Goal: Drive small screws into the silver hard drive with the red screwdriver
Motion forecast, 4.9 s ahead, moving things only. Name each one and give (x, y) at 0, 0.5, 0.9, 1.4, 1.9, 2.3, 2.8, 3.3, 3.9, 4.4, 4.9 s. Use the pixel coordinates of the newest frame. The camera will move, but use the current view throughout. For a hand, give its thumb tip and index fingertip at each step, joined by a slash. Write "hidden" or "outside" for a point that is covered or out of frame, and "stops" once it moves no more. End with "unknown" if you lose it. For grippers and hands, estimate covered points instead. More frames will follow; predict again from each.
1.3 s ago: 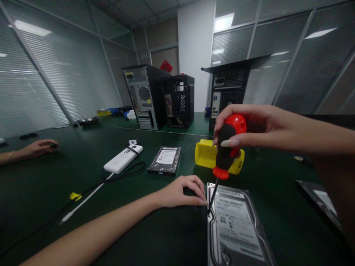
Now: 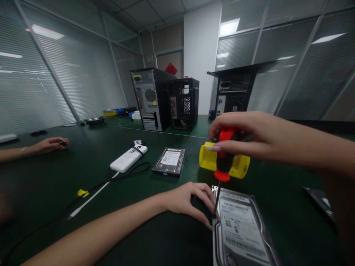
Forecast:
red and black screwdriver: (224, 164) (229, 168) (233, 170) (228, 167) (227, 169) (224, 171) (221, 171) (217, 170) (222, 174) (227, 173) (229, 174)
right hand: (221, 148)/(212, 141) (219, 154)/(215, 149) (224, 135)/(218, 142) (225, 127)/(210, 134) (216, 134)/(215, 141) (214, 140)/(220, 148) (218, 142)/(214, 143) (227, 127)/(212, 143) (221, 155)/(206, 145) (224, 162)/(206, 139) (230, 158)/(219, 152)

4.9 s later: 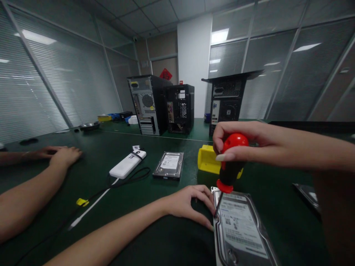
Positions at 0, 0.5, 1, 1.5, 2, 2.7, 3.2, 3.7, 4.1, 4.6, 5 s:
red and black screwdriver: (227, 174) (228, 171) (249, 146) (232, 152) (238, 149) (234, 150) (228, 149) (235, 148) (251, 143) (256, 144) (258, 143)
small screw: hidden hidden hidden hidden hidden hidden hidden (225, 164) (218, 169) (210, 180) (209, 180)
left hand: (213, 234)/(220, 219) (211, 219)/(219, 218) (218, 231)/(221, 219) (218, 224)/(222, 216) (219, 226)/(222, 217) (216, 220)/(219, 215) (216, 221)/(219, 217) (217, 222)/(217, 215) (218, 223)/(219, 216) (220, 226)/(211, 209) (219, 222)/(214, 212)
right hand: (227, 161)/(217, 155) (230, 155)/(212, 147) (252, 133)/(239, 129) (229, 147)/(228, 148) (234, 147)/(231, 147) (230, 147)/(227, 148) (226, 147)/(224, 147) (234, 144)/(230, 144) (262, 133)/(251, 133) (278, 123)/(264, 123) (278, 123)/(267, 121)

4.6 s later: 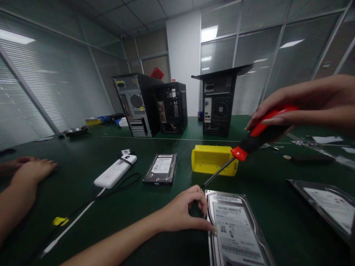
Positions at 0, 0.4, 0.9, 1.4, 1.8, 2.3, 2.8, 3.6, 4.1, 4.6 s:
red and black screwdriver: (250, 144) (251, 142) (258, 142) (258, 144) (256, 146) (249, 153) (249, 153) (246, 154) (234, 152) (299, 173)
small screw: (201, 188) (201, 187) (207, 187) (208, 188) (207, 194) (206, 203) (207, 202) (206, 202) (205, 201) (274, 251)
left hand: (216, 236)/(206, 217) (214, 232)/(209, 221) (212, 223)/(211, 223) (211, 218)/(214, 226) (210, 214)/(211, 213) (216, 213)/(210, 210) (214, 209)/(206, 212) (214, 207)/(205, 212) (215, 210)/(209, 202) (208, 197)/(206, 211)
right hand: (272, 119)/(257, 119) (272, 119)/(259, 117) (286, 116)/(269, 111) (283, 117)/(268, 112) (278, 122)/(262, 118) (274, 127)/(251, 124) (270, 127)/(250, 124) (266, 132)/(246, 125) (251, 141)/(227, 115) (313, 165)/(286, 141)

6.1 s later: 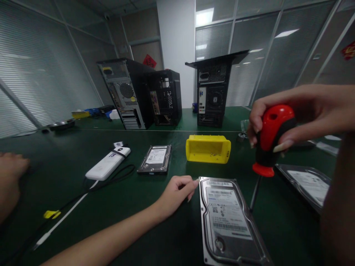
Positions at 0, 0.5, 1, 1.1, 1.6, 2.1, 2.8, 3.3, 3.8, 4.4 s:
right hand: (276, 146)/(253, 131) (276, 147)/(255, 134) (277, 147)/(254, 132) (277, 147)/(253, 131) (280, 146)/(254, 129) (282, 147)/(257, 131) (282, 145)/(256, 128) (283, 145)/(262, 129) (281, 147)/(255, 130) (280, 145)/(254, 129)

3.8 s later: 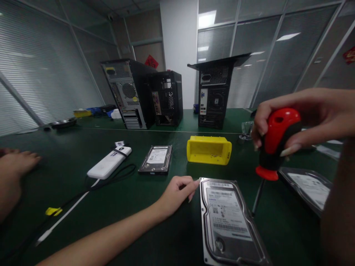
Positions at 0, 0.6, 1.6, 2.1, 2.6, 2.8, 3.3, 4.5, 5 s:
red and black screwdriver: (271, 159) (269, 158) (268, 159) stops
left hand: (200, 181)/(189, 200) (200, 181)/(189, 200) (200, 181)/(189, 201) (200, 180)/(189, 200) (221, 207)/(227, 196) (255, 259)/(255, 222) outside/(250, 219) outside unknown
right hand: (283, 149)/(258, 131) (282, 147)/(256, 131) (278, 150)/(252, 134) (273, 152)/(250, 137) (273, 152)/(254, 140) (272, 151)/(250, 137) (275, 150)/(250, 135) (277, 147)/(256, 133) (277, 148)/(254, 135)

